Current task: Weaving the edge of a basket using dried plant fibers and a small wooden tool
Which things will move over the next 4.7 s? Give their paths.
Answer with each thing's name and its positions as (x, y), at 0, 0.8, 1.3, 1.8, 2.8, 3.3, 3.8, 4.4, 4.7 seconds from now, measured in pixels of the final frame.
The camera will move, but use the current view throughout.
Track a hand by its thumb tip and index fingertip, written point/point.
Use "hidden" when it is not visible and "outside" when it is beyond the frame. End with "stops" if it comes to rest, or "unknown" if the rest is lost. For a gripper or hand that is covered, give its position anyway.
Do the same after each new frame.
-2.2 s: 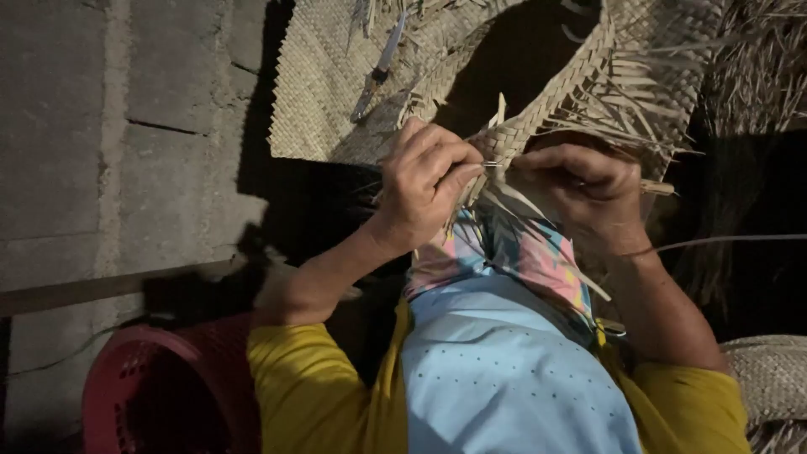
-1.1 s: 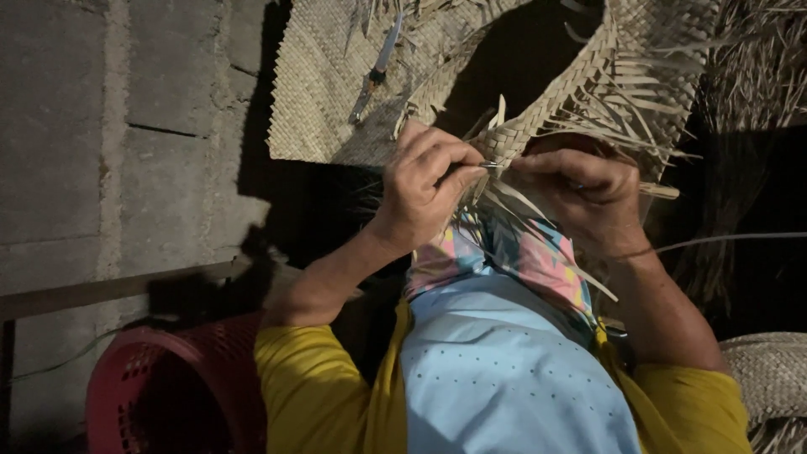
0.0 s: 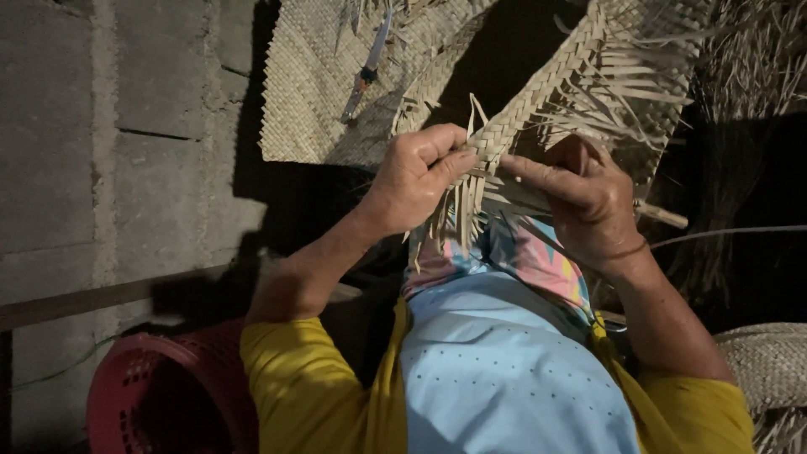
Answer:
small wooden weaving tool with metal tip: (653, 212) hidden hidden (521, 165) (678, 212) (689, 212) (696, 206) (672, 188) (668, 177)
left hand: (484, 150)/(472, 164) (507, 162)/(446, 191) (513, 158)/(452, 190) (505, 144)/(444, 188) (486, 174)/(476, 166) (470, 167)/(478, 146) (470, 166)/(478, 136) (471, 167)/(469, 160) (467, 171)/(461, 168)
right hand: (542, 170)/(505, 159) (548, 197)/(509, 157) (552, 198)/(533, 165) (549, 178)/(531, 164) (542, 177)/(531, 163) (560, 181)/(530, 164) (560, 189)/(531, 170) (537, 189)/(519, 171) (539, 191)/(524, 171)

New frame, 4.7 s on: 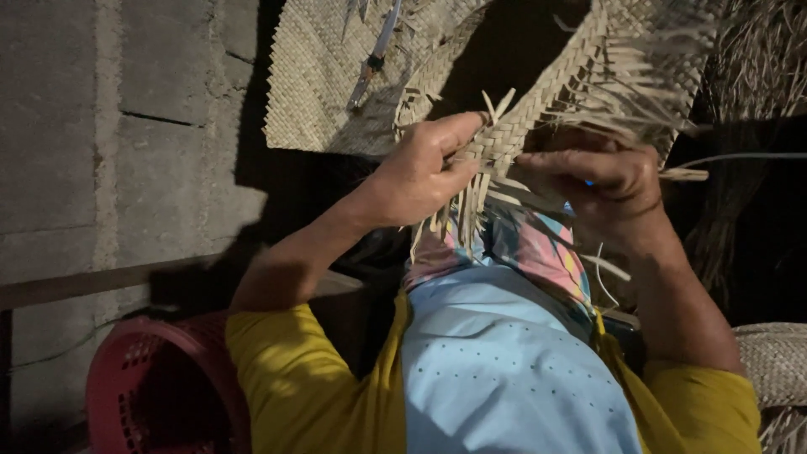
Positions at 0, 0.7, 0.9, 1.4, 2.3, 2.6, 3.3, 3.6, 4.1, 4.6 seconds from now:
woven straw basket: (570, 71) (580, 73) (578, 73) (580, 74) (574, 67) (577, 74) (577, 74) (572, 70) (578, 69) (587, 69)
small wooden weaving tool with metal tip: (675, 174) (662, 181) (662, 180) (663, 179) (642, 180) (638, 183) (634, 184) (630, 183) (639, 184) (652, 188)
left hand: (471, 166)/(465, 161) (510, 174)/(475, 151) (475, 147)/(469, 155) (469, 156)/(470, 136) (489, 172)/(485, 152) (479, 145)/(476, 141) (450, 141)/(445, 158) (453, 152)/(453, 155) (467, 150)/(468, 152) (486, 144)/(483, 140)
right hand: (543, 187)/(528, 167) (534, 177)/(524, 162) (541, 179)/(528, 157) (549, 176)/(534, 160) (510, 169)/(502, 162) (510, 166)/(497, 161) (523, 176)/(510, 158) (512, 169)/(502, 161) (528, 160)/(516, 158) (547, 163)/(528, 159)

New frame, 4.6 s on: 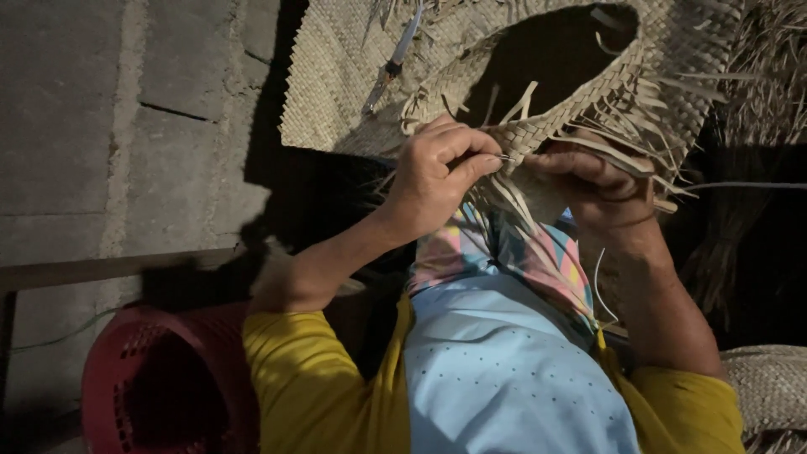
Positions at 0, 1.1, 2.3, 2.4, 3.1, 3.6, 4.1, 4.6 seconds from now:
woven straw basket: (605, 86) (598, 80) (584, 78) (585, 78) (585, 80) (590, 70) (585, 72) (587, 76)
small wooden weaving tool with metal tip: (662, 204) (662, 216) (662, 234) (663, 236) (667, 241) (660, 233) (653, 225) (660, 222)
left hand: (502, 152)/(499, 148) (501, 148)/(462, 168) (510, 186)/(460, 175) (496, 186)/(480, 153) (509, 167)/(453, 174) (515, 166)/(457, 175) (496, 170)/(502, 160) (516, 171)/(460, 174)
right hand: (559, 175)/(541, 170) (534, 185)/(521, 169) (559, 183)/(513, 163) (560, 185)/(513, 164) (558, 184)/(515, 165) (554, 182)/(516, 163) (549, 181)/(523, 169) (552, 174)/(530, 163)

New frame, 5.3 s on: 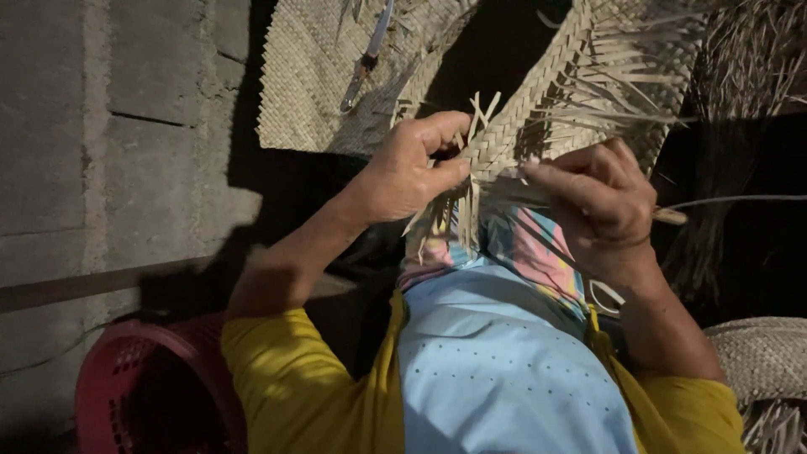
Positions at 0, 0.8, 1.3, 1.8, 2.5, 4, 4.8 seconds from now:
small wooden weaving tool with metal tip: (666, 216) (680, 206) (662, 188) (654, 181) (647, 178) (636, 181) (638, 186)
left hand: (482, 169)/(481, 152) (476, 169)/(479, 139) (469, 167)/(481, 108) (461, 159)/(471, 116) (475, 174)/(479, 167) (471, 168)/(468, 159) (470, 160)/(466, 155)
right hand: (557, 176)/(526, 170) (552, 180)/(519, 179) (534, 176)/(516, 172) (519, 169)/(518, 164) (518, 173)/(514, 157) (515, 173)/(506, 165) (516, 170)/(506, 170)

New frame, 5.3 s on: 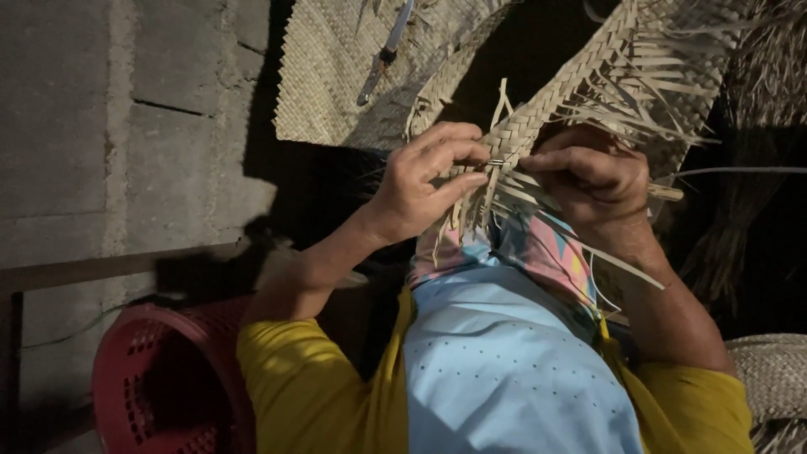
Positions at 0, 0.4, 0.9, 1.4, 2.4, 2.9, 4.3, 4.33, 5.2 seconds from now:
left hand: (488, 174)/(487, 148) (484, 166)/(482, 154) (473, 165)/(480, 163) (483, 166)/(480, 157) (493, 169)/(491, 145) (484, 177)/(499, 170) (486, 173)/(479, 163) stops
right hand: (535, 167)/(529, 165) (532, 170)/(521, 169) (532, 179)/(523, 171) (530, 178)/(527, 171) (538, 184)/(531, 174) (535, 179)/(523, 166) (524, 181)/(520, 172) stops

